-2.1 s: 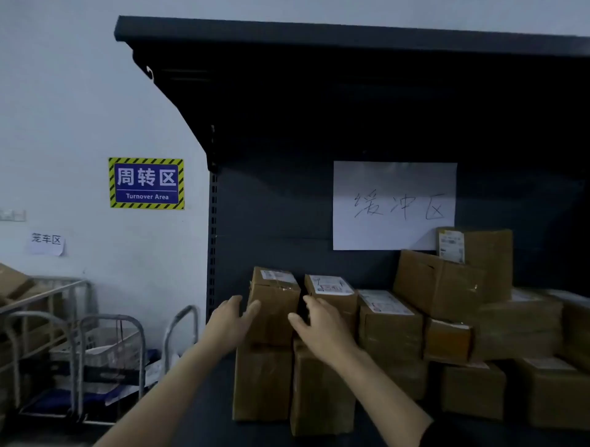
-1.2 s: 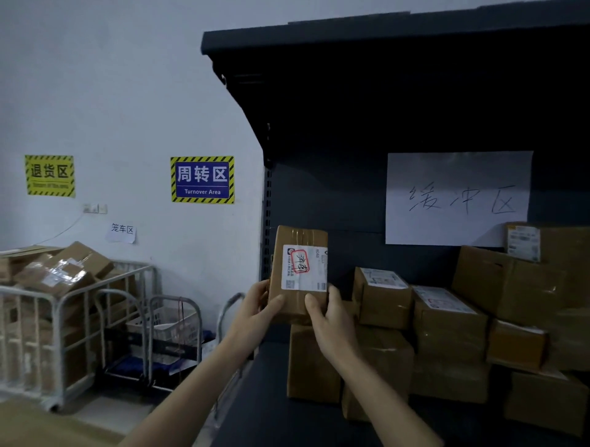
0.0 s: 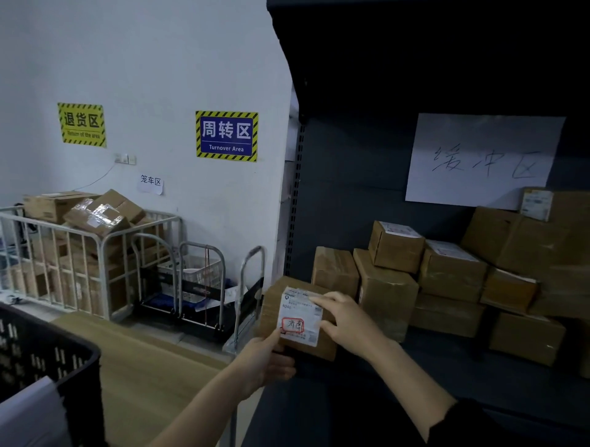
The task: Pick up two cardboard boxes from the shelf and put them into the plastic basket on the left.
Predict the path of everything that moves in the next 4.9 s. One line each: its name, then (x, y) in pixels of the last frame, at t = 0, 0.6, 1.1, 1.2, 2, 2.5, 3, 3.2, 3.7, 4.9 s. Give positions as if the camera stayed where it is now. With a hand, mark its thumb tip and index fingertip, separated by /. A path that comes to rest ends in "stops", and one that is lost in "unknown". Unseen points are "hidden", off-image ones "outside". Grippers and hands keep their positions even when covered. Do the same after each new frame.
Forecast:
small cardboard box with white label: (299, 318) (310, 313) (310, 313) (310, 313) (310, 313) (310, 313) (310, 313) (310, 313) (307, 319) (161, 328)
small cardboard box with yellow-cornered label: (396, 246) (396, 246) (396, 246) (396, 246) (400, 236) (410, 313) (389, 331) (383, 329) (376, 325) (257, 292)
left hand: (285, 329)/(288, 352) (329, 278)/(320, 266) (379, 246)/(368, 236) (380, 237)/(365, 229) (389, 239)/(386, 239) (402, 344)/(392, 310) (356, 341)/(348, 310) (293, 313)/(276, 293) (271, 294)/(285, 304) (88, 316)/(103, 321)
right hand: (317, 317)/(308, 291) (378, 293)/(378, 267) (433, 262)/(437, 246) (431, 251)/(435, 241) (424, 238)/(427, 238) (421, 336)/(442, 302) (398, 359)/(408, 325) (391, 355)/(399, 325) (382, 337)/(388, 321) (277, 291)/(268, 279)

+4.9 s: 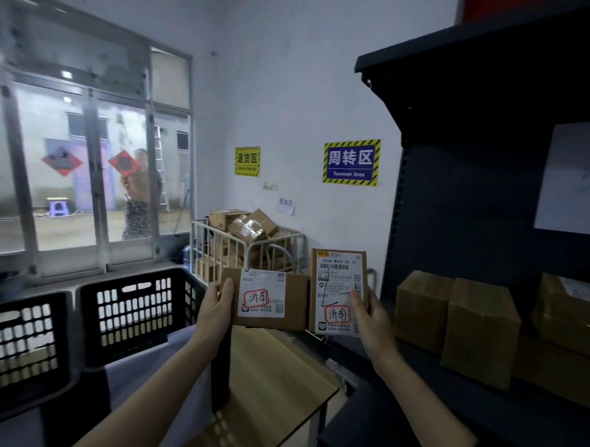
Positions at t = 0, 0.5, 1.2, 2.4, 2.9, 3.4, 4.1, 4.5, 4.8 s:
small cardboard box with white label: (265, 299) (172, 282) (95, 276) (127, 336) (126, 339) (125, 337) (132, 330) stops
small cardboard box with yellow-cornered label: (338, 292) (234, 269) (157, 257) (166, 315) (164, 325) stops
left hand: (229, 279)/(236, 286) (138, 267)/(136, 263) (63, 263)/(60, 263) (107, 327)/(98, 336) (103, 332)/(100, 339) (102, 331)/(98, 338) (132, 323)/(107, 322) (132, 323)/(107, 322) (131, 316)/(115, 313)
right hand: (351, 292)/(346, 281) (243, 268)/(239, 266) (164, 252)/(166, 249) (174, 308)/(177, 313) (171, 323)/(169, 326) (168, 322)/(169, 326) (153, 348)/(158, 336) (153, 343)/(158, 332) (156, 317)/(159, 308)

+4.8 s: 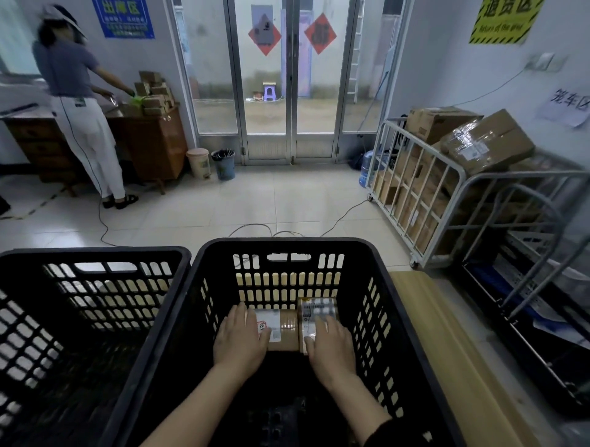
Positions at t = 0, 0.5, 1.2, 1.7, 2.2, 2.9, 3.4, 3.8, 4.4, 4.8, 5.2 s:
left hand: (267, 321)/(251, 298) (280, 327)/(260, 290) outside/(357, 439) unknown
right hand: (307, 330)/(315, 306) (326, 331)/(332, 307) outside unknown

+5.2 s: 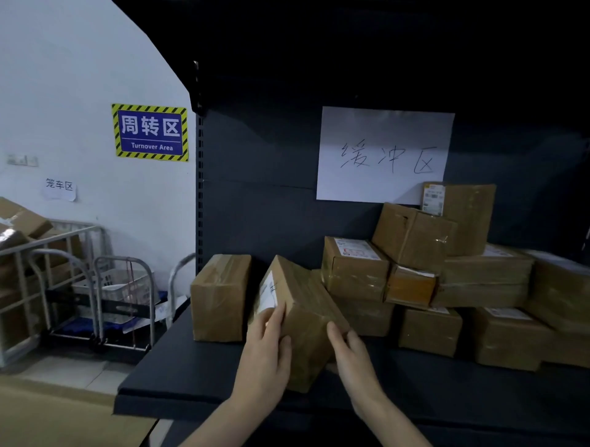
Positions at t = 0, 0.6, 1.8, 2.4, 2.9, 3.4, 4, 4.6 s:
large taped cardboard box: (300, 322) (301, 336) (305, 317) stops
narrow cardboard box with blue-topped label: (220, 297) (220, 297) (220, 297) (220, 297) (220, 297) (215, 295) (193, 318) (202, 330)
left hand: (287, 330)/(282, 295) (305, 336)/(305, 309) (277, 363)/(262, 311) (231, 373)/(217, 329) (181, 342)/(173, 303) (208, 290)/(208, 282) (198, 313)/(200, 278) (167, 304)/(170, 302)
right hand: (326, 318)/(327, 317) (353, 336)/(350, 324) (329, 368)/(340, 326) (273, 383)/(282, 335) (204, 336)/(228, 301) (223, 287)/(239, 285) (215, 334)/(217, 333) (225, 320)/(242, 309)

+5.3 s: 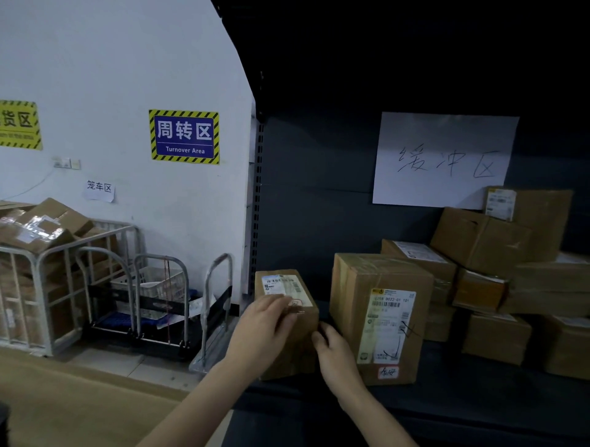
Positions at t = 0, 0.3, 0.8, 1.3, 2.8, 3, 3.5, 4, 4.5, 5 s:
large taped cardboard box: (381, 318) (381, 318) (381, 318) (381, 318) (373, 311) (362, 312) (263, 330) outside hidden hidden
narrow cardboard box with blue-topped label: (287, 323) (285, 323) (291, 312) (291, 313) (294, 316) (280, 324) (153, 369) outside hidden hidden
left hand: (295, 309)/(293, 289) (269, 298)/(272, 308) (264, 362)/(266, 315) (266, 367)/(249, 319) (269, 333)/(276, 320) (255, 344)/(264, 330) (109, 407)/(131, 384) unknown
right hand: (312, 329)/(310, 320) (306, 294)/(297, 308) (301, 359)/(312, 325) (326, 366)/(332, 332) (403, 337)/(399, 330) (397, 336)/(394, 326) (303, 357)/(294, 336) outside unknown

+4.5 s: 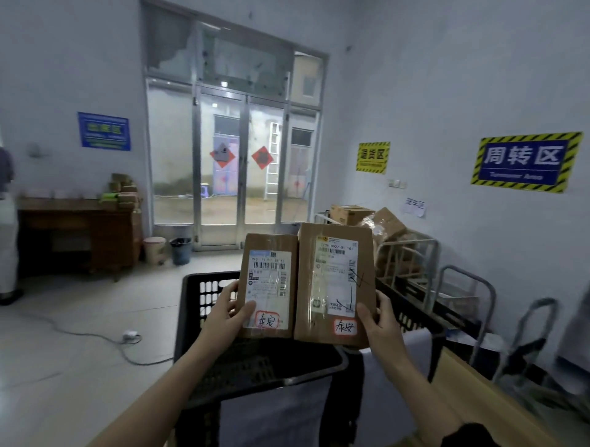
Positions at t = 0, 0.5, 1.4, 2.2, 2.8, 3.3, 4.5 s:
large taped cardboard box: (335, 285) (284, 273) (259, 310) (253, 333) (254, 328) stops
narrow cardboard box with blue-topped label: (268, 286) (227, 279) (221, 321) (216, 333) stops
left hand: (254, 302)/(247, 282) (215, 292)/(210, 277) (214, 329)/(213, 326) (208, 339)/(203, 340) (223, 335)/(213, 325) (225, 334)/(216, 322) (264, 338)/(255, 320)
right hand: (357, 303)/(363, 288) (302, 284)/(305, 275) (275, 310)/(277, 310) (267, 334)/(270, 333) (248, 336)/(252, 328) (252, 333)/(255, 325) (290, 342)/(300, 328)

